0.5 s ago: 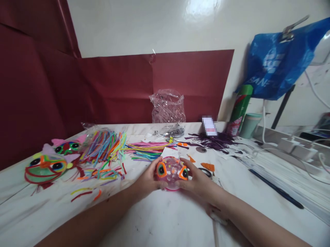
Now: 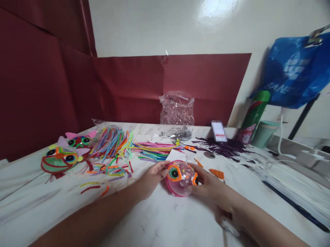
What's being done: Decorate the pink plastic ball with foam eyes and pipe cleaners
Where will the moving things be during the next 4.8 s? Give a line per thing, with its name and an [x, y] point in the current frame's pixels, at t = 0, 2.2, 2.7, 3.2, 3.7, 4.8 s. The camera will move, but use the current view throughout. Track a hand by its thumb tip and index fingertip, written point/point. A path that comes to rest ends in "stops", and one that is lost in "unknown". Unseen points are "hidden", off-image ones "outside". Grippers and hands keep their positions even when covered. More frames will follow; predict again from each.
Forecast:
left hand: [169, 169]/[171, 163] [169, 176]/[169, 167] [171, 175]/[170, 166] [169, 170]/[170, 163] [169, 171]/[170, 163] [170, 174]/[170, 166]

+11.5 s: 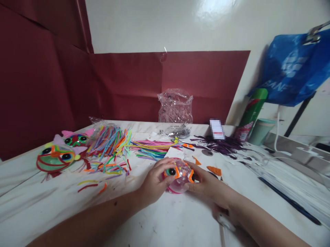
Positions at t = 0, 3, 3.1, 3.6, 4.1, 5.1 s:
pink plastic ball with foam eyes: [178, 176] [177, 169] stops
white hot glue gun: [225, 220] [206, 210] [206, 210] [205, 209] [204, 209] [208, 205]
left hand: [175, 177]/[177, 167] [171, 181]/[173, 162] stops
right hand: [182, 185]/[179, 162] [206, 208]/[202, 208] [208, 208]/[203, 208] [209, 208]/[205, 210] [209, 212]/[205, 211] [211, 210]/[202, 201]

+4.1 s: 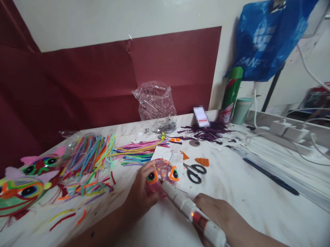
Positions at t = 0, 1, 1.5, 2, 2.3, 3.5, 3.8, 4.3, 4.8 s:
white hot glue gun: [194, 214] [198, 207] [204, 169] [217, 179] [228, 186] stops
left hand: [161, 191]/[156, 169] [158, 188]/[155, 169] [159, 186]/[154, 167] [159, 188]/[155, 169] [156, 187]/[153, 168] [155, 180]/[155, 172] [156, 182]/[156, 173] [160, 188]/[151, 165] [155, 184]/[149, 167]
right hand: [197, 219]/[193, 220] [200, 214]/[190, 207] [211, 179]/[206, 177] unknown

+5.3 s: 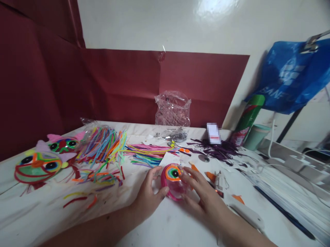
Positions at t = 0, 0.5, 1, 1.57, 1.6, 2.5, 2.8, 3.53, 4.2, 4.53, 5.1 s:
left hand: [166, 188]/[162, 170] [161, 179]/[160, 168] [163, 178]/[161, 169] [164, 178]/[162, 169] [164, 178]/[162, 170] [164, 179]/[162, 168] [169, 197]/[173, 178] [168, 189]/[173, 172] [167, 188]/[169, 171] [165, 189]/[167, 170] [171, 193]/[160, 160]
right hand: [184, 193]/[179, 175] [186, 190]/[178, 174] [186, 191]/[178, 175] [186, 192]/[179, 175] [186, 192]/[178, 175] [186, 193]/[178, 176] [185, 195]/[177, 176] [188, 183]/[187, 164] [186, 184]/[184, 167] [185, 185]/[184, 169] [190, 178]/[188, 177]

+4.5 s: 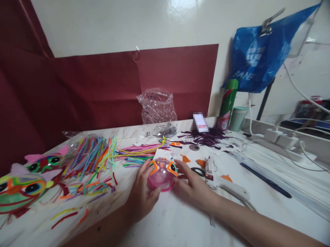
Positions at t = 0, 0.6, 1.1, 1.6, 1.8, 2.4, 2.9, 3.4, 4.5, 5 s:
pink plastic ball with foam eyes: [162, 174] [161, 176] [162, 176] [162, 176] [162, 174] [162, 174] [162, 177] [161, 180] [163, 182] [164, 179]
left hand: [156, 186]/[154, 167] [160, 189]/[149, 159] [163, 190]/[150, 161] [163, 189]/[151, 161] [160, 191]/[148, 161] [159, 191]/[150, 161] [163, 191]/[151, 162] [157, 179]/[152, 165] [144, 170]/[150, 164] [138, 166]/[137, 171]
right hand: [175, 177]/[173, 162] [177, 170]/[177, 169] [186, 159]/[185, 170] [171, 180]/[173, 162] [172, 187]/[173, 160] [174, 186]/[174, 160] [171, 186]/[173, 162] [171, 190]/[171, 165] [169, 197]/[168, 166] [170, 190]/[170, 164]

